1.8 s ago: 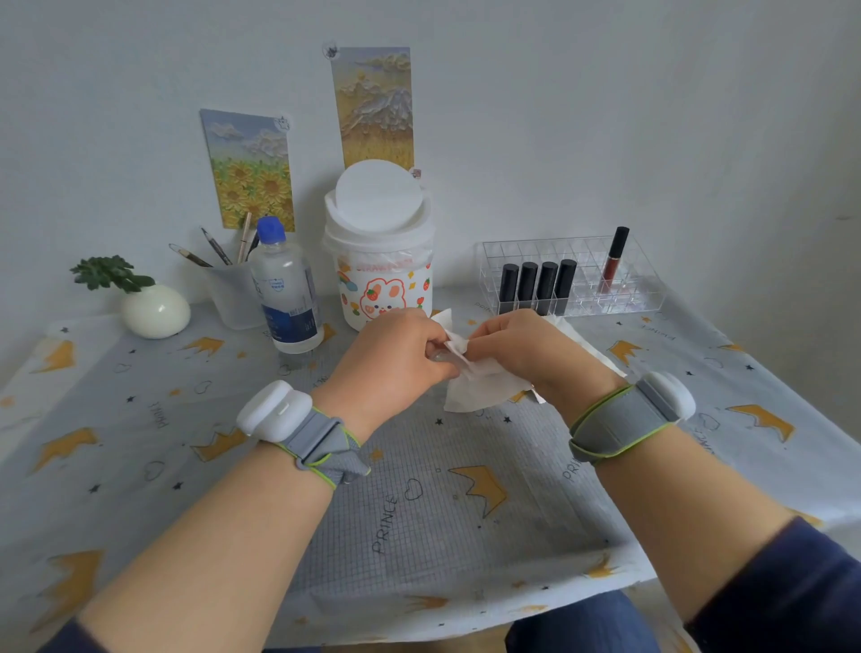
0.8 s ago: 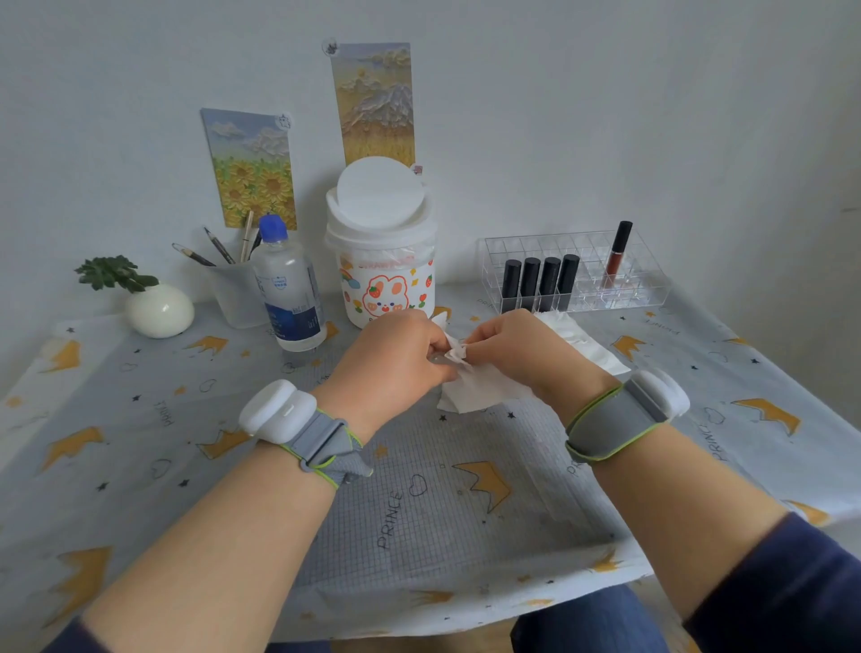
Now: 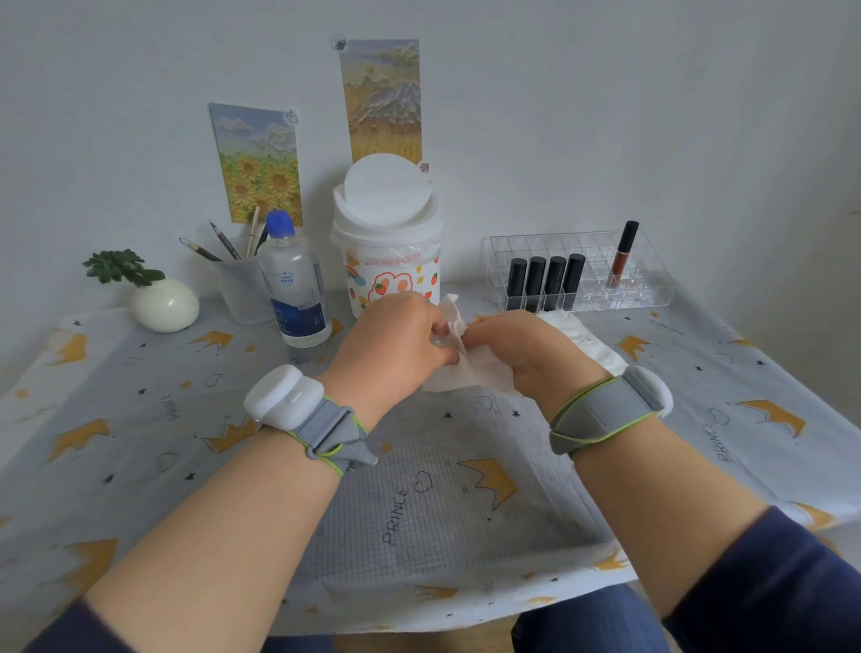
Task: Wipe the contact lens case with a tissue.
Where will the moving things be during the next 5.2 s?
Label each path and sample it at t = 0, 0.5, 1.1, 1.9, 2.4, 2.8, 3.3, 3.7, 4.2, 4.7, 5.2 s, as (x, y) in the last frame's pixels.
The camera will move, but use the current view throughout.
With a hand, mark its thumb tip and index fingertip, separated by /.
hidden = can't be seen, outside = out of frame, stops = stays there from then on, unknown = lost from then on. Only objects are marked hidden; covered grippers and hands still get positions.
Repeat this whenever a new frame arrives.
white crumpled tissue: (471, 365) (472, 374) (482, 347) (475, 357) (476, 369) (475, 366) (481, 354) (485, 346) (472, 368) (482, 347) (486, 348)
left hand: (462, 347)/(451, 332) (465, 353)/(446, 351) (455, 335)/(435, 321) (435, 332)/(449, 329) (448, 336)/(450, 333) (460, 345)/(454, 326) (480, 356)/(459, 337) (471, 342)/(464, 321) (444, 323)/(447, 337) (455, 338)/(445, 333) (460, 329)/(465, 304)
right hand: (457, 346)/(454, 345) (470, 342)/(463, 356) (483, 313)/(479, 330) (462, 343)/(461, 342) (466, 358)/(460, 355) (480, 350)/(470, 349) (488, 344)/(480, 342) (496, 345)/(475, 338) (471, 365)/(461, 358) (485, 332)/(481, 337) (487, 334)/(477, 331)

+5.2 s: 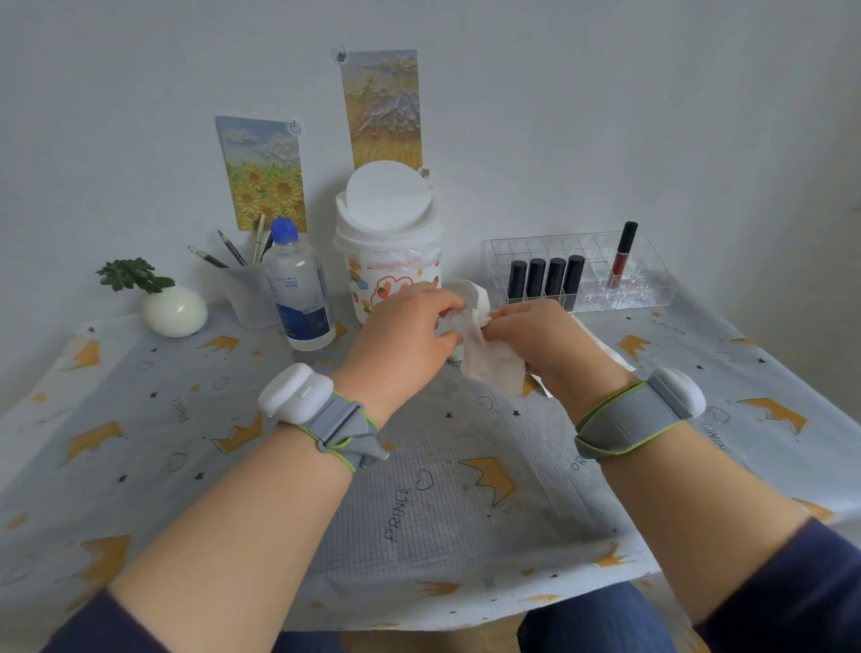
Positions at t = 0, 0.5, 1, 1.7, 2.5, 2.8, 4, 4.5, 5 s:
white crumpled tissue: (486, 349) (473, 342) (499, 326) (469, 348) (475, 334) (465, 339) (449, 298) (449, 311) (479, 317)
left hand: (460, 330)/(465, 306) (451, 340)/(446, 320) (444, 326)/(436, 315) (452, 338)/(447, 317) (449, 331)/(442, 316) (459, 327)/(442, 316) (452, 332)/(438, 318) (456, 344)/(445, 329) (452, 346)/(439, 331)
right hand: (486, 335)/(476, 333) (471, 324)/(461, 323) (518, 317)/(492, 311) (465, 324)/(464, 317) (476, 300)/(471, 312) (473, 309)/(464, 316) (456, 330)/(428, 325) (464, 332)/(442, 335) (501, 311)/(474, 303)

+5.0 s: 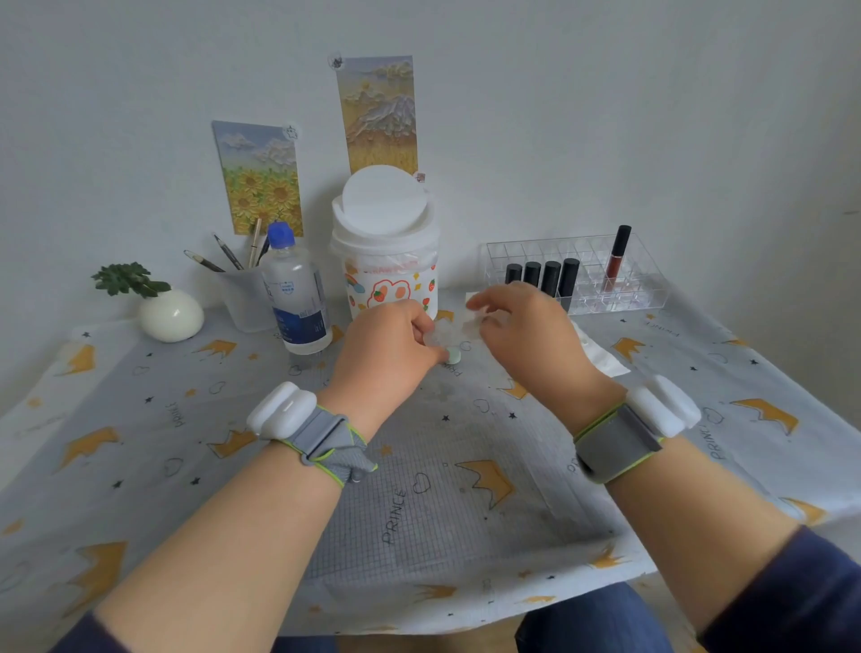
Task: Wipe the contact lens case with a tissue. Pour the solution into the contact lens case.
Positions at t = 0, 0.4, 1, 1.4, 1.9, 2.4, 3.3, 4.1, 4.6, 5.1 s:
white crumpled tissue: (475, 320) (529, 323) (534, 323) (537, 324) stops
clear contact lens case: (437, 337) (429, 328) (418, 339) (421, 373) (422, 392) stops
solution bottle with blue flip cap: (295, 291) (295, 291) (295, 291) (295, 291) (295, 291) (295, 291) (293, 292) (324, 331) (330, 345) (328, 345)
left hand: (449, 349)/(435, 334) (432, 341)/(422, 329) (419, 346)/(412, 333) (420, 376)/(415, 356) (423, 401)/(412, 374) (332, 315)/(327, 308) (308, 277)/(266, 247) (350, 322)/(310, 269) (362, 332)/(330, 284) (357, 334)/(343, 300)
right hand: (497, 314)/(470, 306) (549, 312)/(532, 310) (517, 312)/(526, 327) (507, 304)/(509, 311) (474, 323)/(472, 325) (419, 294)/(415, 297) (309, 230)/(289, 218) (329, 246)/(317, 241) (308, 277)/(314, 262) (311, 268)/(313, 284)

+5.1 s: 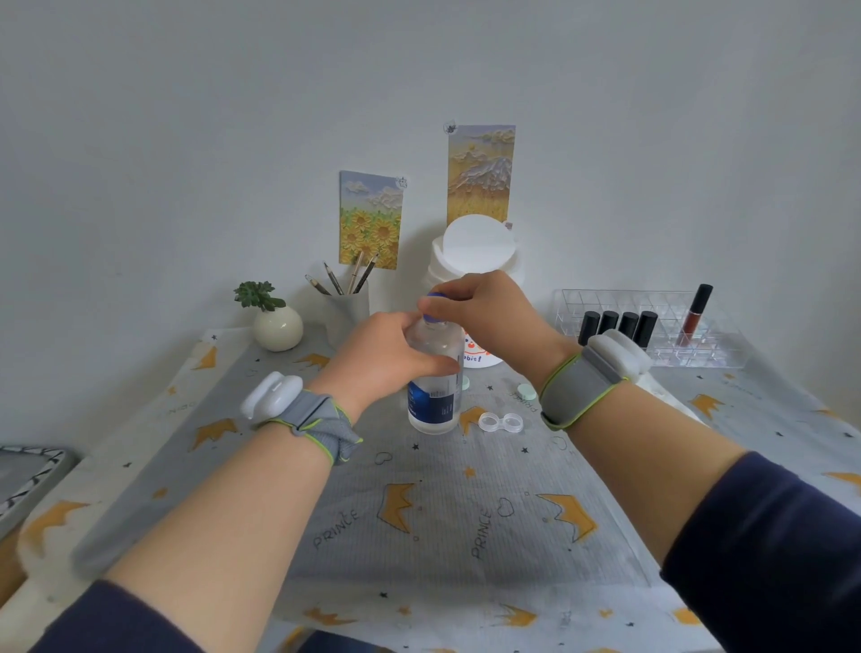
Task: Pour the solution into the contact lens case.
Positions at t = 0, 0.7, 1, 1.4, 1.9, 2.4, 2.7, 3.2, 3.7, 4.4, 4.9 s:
solution bottle with blue flip cap: (435, 369) (439, 371) (438, 369) (438, 369) (477, 331) (512, 331) (515, 332) (519, 316) (556, 317) (597, 320) (594, 328)
left hand: (458, 362)/(445, 330) (465, 368)/(451, 324) (464, 364)/(452, 323) (468, 361)/(444, 321) (502, 318)/(475, 284) (535, 320)/(503, 283) (539, 321)/(506, 284) (543, 305)/(505, 265) (577, 323)/(534, 277) (529, 420)/(514, 378) (503, 432)/(498, 413)
right hand: (427, 302)/(427, 315) (447, 275)/(444, 307) (457, 286)/(452, 310) (494, 301)/(480, 323) (562, 320)/(551, 328) (622, 376)/(633, 400) (621, 379)/(626, 394) (596, 338)/(589, 342) (576, 305)/(520, 357) (610, 294)/(586, 320) (609, 301)/(588, 324)

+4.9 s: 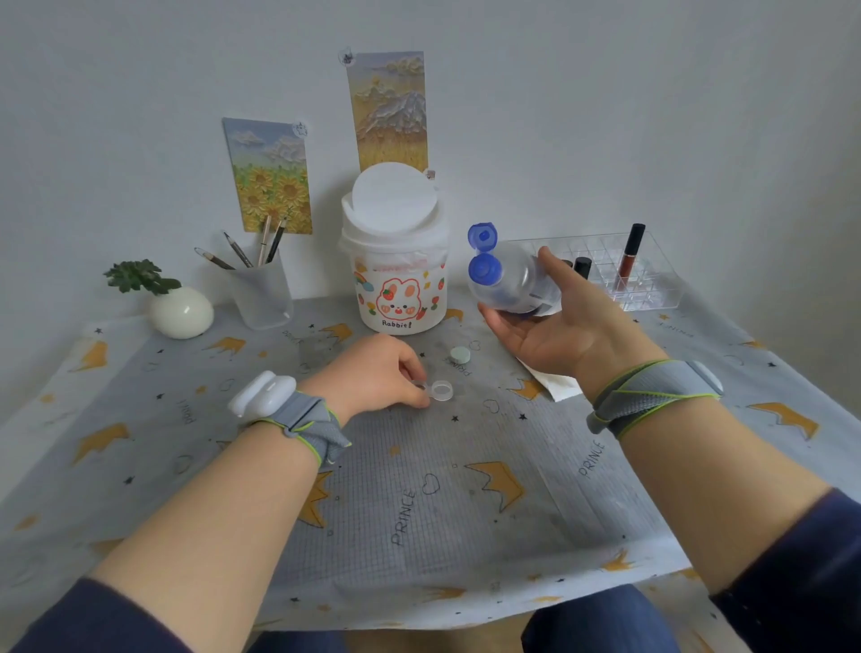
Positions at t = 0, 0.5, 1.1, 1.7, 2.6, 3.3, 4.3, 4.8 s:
clear contact lens case: (433, 390) (445, 339) (448, 312) (451, 307) (448, 299) (449, 299) (449, 303) (462, 303)
solution bottle with blue flip cap: (517, 280) (513, 274) (529, 273) (535, 263) (536, 213) (526, 201) (533, 204) (533, 211)
left hand: (433, 401)/(428, 381) (445, 347)/(441, 336) (443, 322)/(437, 316) (448, 317)/(440, 316) (459, 313)/(448, 306) (459, 310)/(448, 303) (462, 314)/(451, 303) (470, 315)/(456, 300)
right hand: (532, 248)/(515, 276) (526, 235)/(510, 267) (531, 240)/(527, 267) (530, 232)/(531, 257) (509, 192)/(550, 193) (492, 185)/(550, 172) (503, 187)/(553, 181) (514, 183)/(530, 198)

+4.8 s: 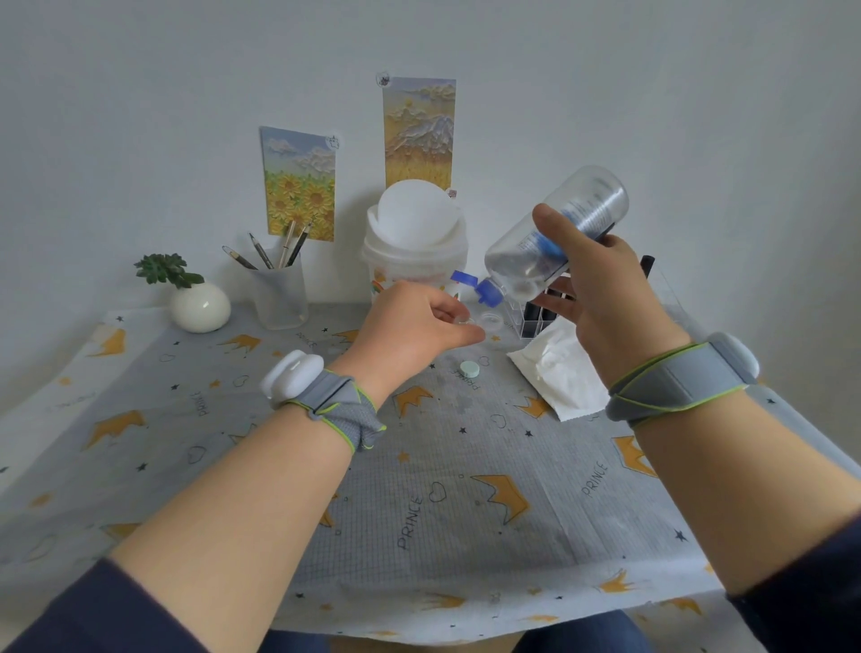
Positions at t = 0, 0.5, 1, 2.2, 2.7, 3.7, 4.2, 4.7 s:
clear contact lens case: (480, 319) (481, 320) (478, 321) (477, 320) (475, 319) (474, 321) (466, 324) (450, 364)
solution bottle with blue flip cap: (554, 237) (541, 226) (533, 225) (532, 222) (529, 221) (528, 219) (544, 241) (532, 260)
left hand: (486, 331)/(473, 315) (487, 333)/(472, 322) (481, 332)/(466, 326) (482, 331)/(469, 321) (480, 330)/(467, 321) (477, 331)/(462, 320) (472, 333)/(462, 321) (448, 368)/(439, 357)
right hand: (539, 210)/(551, 224) (516, 206)/(556, 208) (506, 207)/(555, 201) (503, 206)/(551, 198) (499, 207)/(548, 197) (498, 202)/(550, 192) (528, 210)/(538, 232) (531, 224)/(530, 249)

